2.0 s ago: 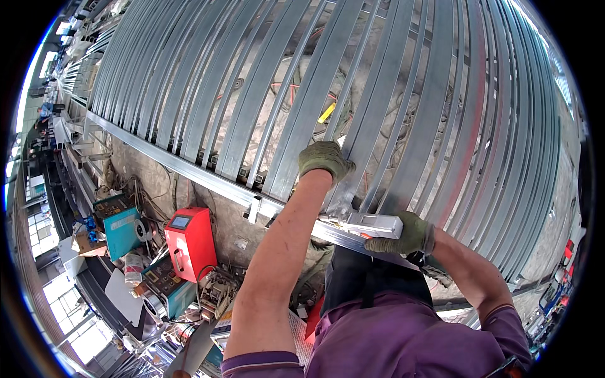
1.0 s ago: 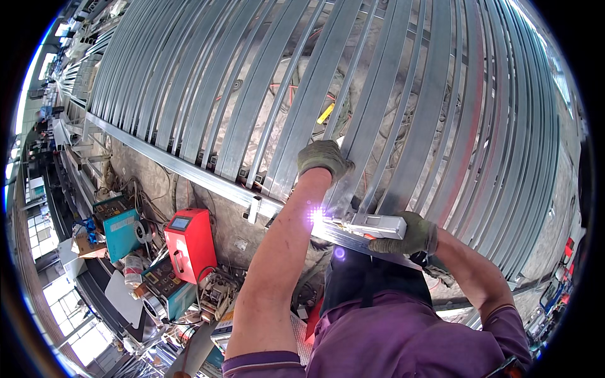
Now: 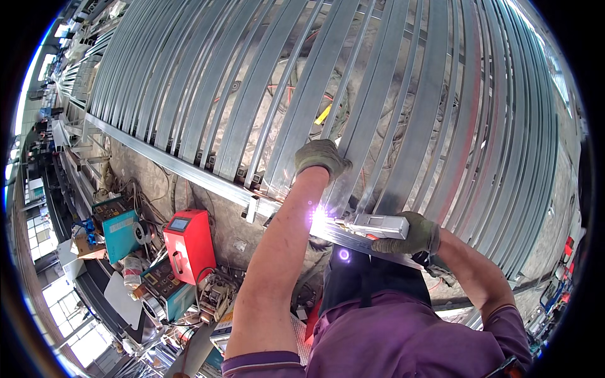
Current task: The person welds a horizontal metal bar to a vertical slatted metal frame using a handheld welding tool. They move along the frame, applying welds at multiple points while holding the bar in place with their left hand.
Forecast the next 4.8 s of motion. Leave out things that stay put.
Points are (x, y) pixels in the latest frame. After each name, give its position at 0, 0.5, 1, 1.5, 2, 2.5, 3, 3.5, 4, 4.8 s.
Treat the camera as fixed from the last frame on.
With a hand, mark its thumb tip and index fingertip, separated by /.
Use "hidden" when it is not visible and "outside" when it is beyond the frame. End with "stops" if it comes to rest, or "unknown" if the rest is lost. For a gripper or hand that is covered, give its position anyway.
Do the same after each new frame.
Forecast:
silver handheld laser welding gun: (380, 226) (383, 226) (385, 227) (387, 227) (388, 228) stops
left hand: (351, 166)/(333, 142) (350, 164)/(328, 154) (354, 164)/(326, 156) (355, 163)/(326, 158) (353, 164)/(325, 157) (351, 165)/(323, 157) (351, 165)/(324, 157) (348, 164)/(321, 157) (342, 164)/(311, 158) (337, 164)/(305, 162)
right hand: (377, 252)/(376, 233) (378, 253)/(377, 233) (382, 253)/(379, 234) (383, 254)/(382, 234) (386, 254)/(384, 235) (387, 254)/(386, 236) (389, 256)/(388, 238) (390, 254)/(388, 235) (389, 254)/(380, 238) (388, 254)/(390, 239)

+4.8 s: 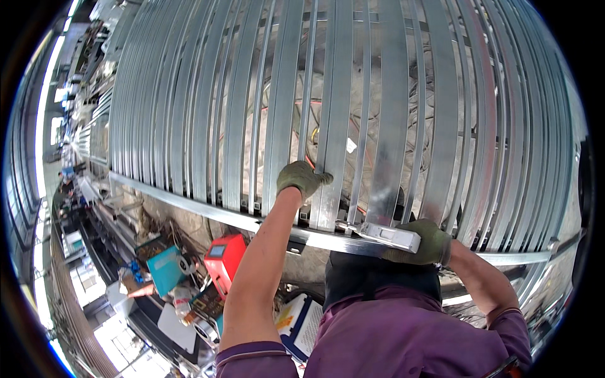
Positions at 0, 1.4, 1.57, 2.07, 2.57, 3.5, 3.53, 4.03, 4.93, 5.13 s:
silver handheld laser welding gun: (389, 236) (357, 237) (354, 237) (352, 236) (355, 236) (356, 235) (356, 235) (362, 234) (371, 263) (357, 255)
left hand: (333, 177)/(305, 181) (321, 184)/(312, 183) (320, 184)/(311, 183) (322, 183)/(311, 184) (321, 182)/(310, 185) (321, 181)/(307, 192) (321, 181)/(307, 192) (321, 180)/(309, 190) (298, 175)/(290, 176) (294, 176)/(283, 175)
right hand: (388, 259)/(393, 242) (350, 263)/(362, 249) (348, 262)/(359, 249) (347, 260)/(356, 247) (351, 260)/(362, 246) (351, 260)/(364, 245) (352, 260)/(365, 245) (359, 259)/(368, 242) (357, 282)/(360, 259) (345, 278)/(349, 253)

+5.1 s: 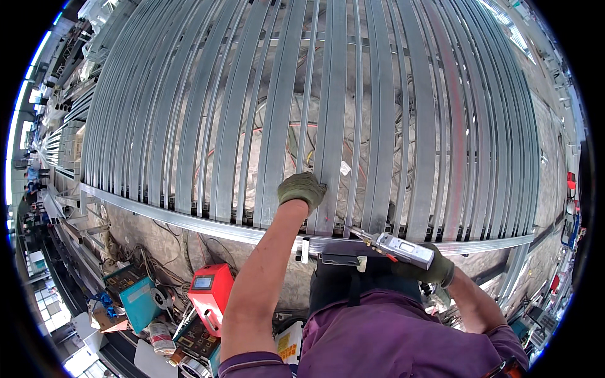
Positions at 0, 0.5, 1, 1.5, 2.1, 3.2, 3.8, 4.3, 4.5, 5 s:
silver handheld laser welding gun: (404, 249) (389, 238) (362, 224) (346, 223) (347, 225) (349, 226) (351, 226) (369, 225) (371, 224) (353, 217)
left hand: (325, 185)/(308, 186) (303, 179)/(286, 184) (306, 184)/(291, 189) (309, 184)/(293, 189) (309, 183)/(293, 189) (307, 183)/(292, 188) (308, 183)/(292, 187) (303, 181)/(290, 186) (281, 176)/(266, 181) (276, 184)/(257, 184)
right hand: (397, 273)/(395, 250) (388, 259)/(389, 244) (363, 249)/(362, 235) (347, 247)/(344, 232) (348, 250)/(347, 235) (352, 251)/(354, 237) (353, 252)/(354, 237) (365, 251)/(365, 234) (368, 250)/(367, 232) (352, 244)/(349, 227)

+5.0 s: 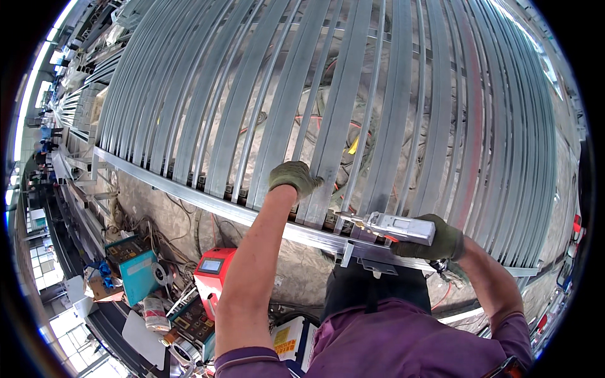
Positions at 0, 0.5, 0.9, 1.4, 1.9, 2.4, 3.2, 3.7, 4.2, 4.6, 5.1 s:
silver handheld laser welding gun: (402, 228) (391, 220) (440, 212) (437, 218) (416, 220) (360, 214) (354, 221) stops
left hand: (322, 181)/(300, 176) (326, 180)/(303, 177) (356, 198)/(301, 169) (351, 196)/(299, 168) (321, 172)/(303, 155) (324, 173)/(302, 151) (325, 172)/(302, 149) stops
right hand: (398, 255)/(395, 237) (389, 245)/(388, 230) (428, 233)/(426, 222) (427, 240)/(426, 227) (412, 247)/(409, 232) (360, 240)/(350, 221) (354, 247)/(349, 229) (355, 248)/(352, 230) stops

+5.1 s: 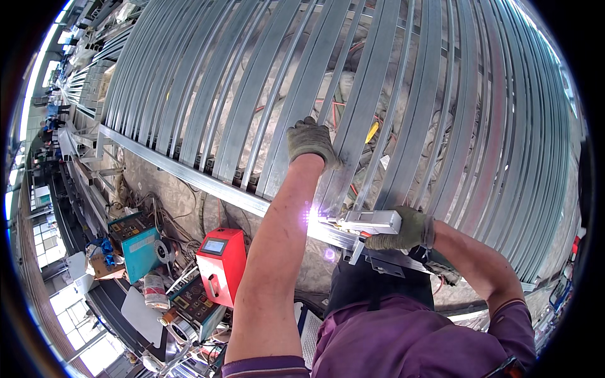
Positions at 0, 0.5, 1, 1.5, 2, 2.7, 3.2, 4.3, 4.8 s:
silver handheld laser welding gun: (372, 222) (373, 222) (375, 223) (376, 223) (378, 224) (380, 224) (382, 226) (385, 228) (390, 235)
left hand: (338, 164)/(315, 134) (337, 165)/(315, 135) (336, 164)/(314, 135) (334, 163)/(313, 135) (334, 163)/(311, 135) (333, 163)/(311, 134) (332, 163)/(310, 133) (330, 163)/(309, 133) (331, 154)/(312, 136)
right hand: (370, 250)/(367, 231) (371, 249)/(368, 230) (373, 250)/(369, 231) (374, 251)/(368, 229) (375, 250)/(371, 230) (378, 252)/(376, 231) (379, 254)/(378, 232) (383, 254)/(384, 235) (387, 261)/(391, 241)

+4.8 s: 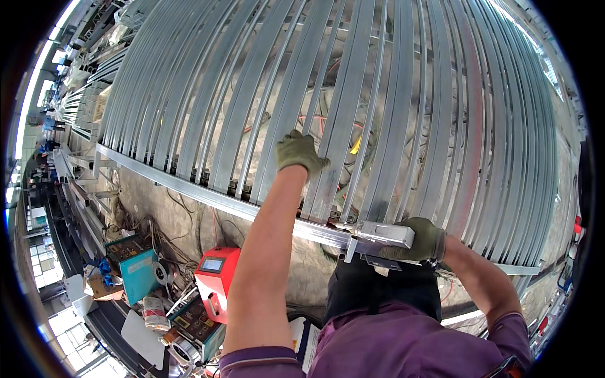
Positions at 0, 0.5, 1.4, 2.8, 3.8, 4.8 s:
silver handheld laser welding gun: (386, 233) (413, 247) (431, 248) (351, 213) (345, 235) (339, 213)
left hand: (323, 162)/(304, 146) (277, 290)/(276, 291) (286, 289)/(284, 290) (317, 182)/(295, 179) (345, 186)/(291, 159) (301, 176)/(284, 127)
right hand: (385, 258)/(387, 240) (405, 270)/(405, 250) (413, 266)/(417, 255) (347, 237)/(351, 226) (345, 256)/(351, 243) (339, 236)/(337, 222)

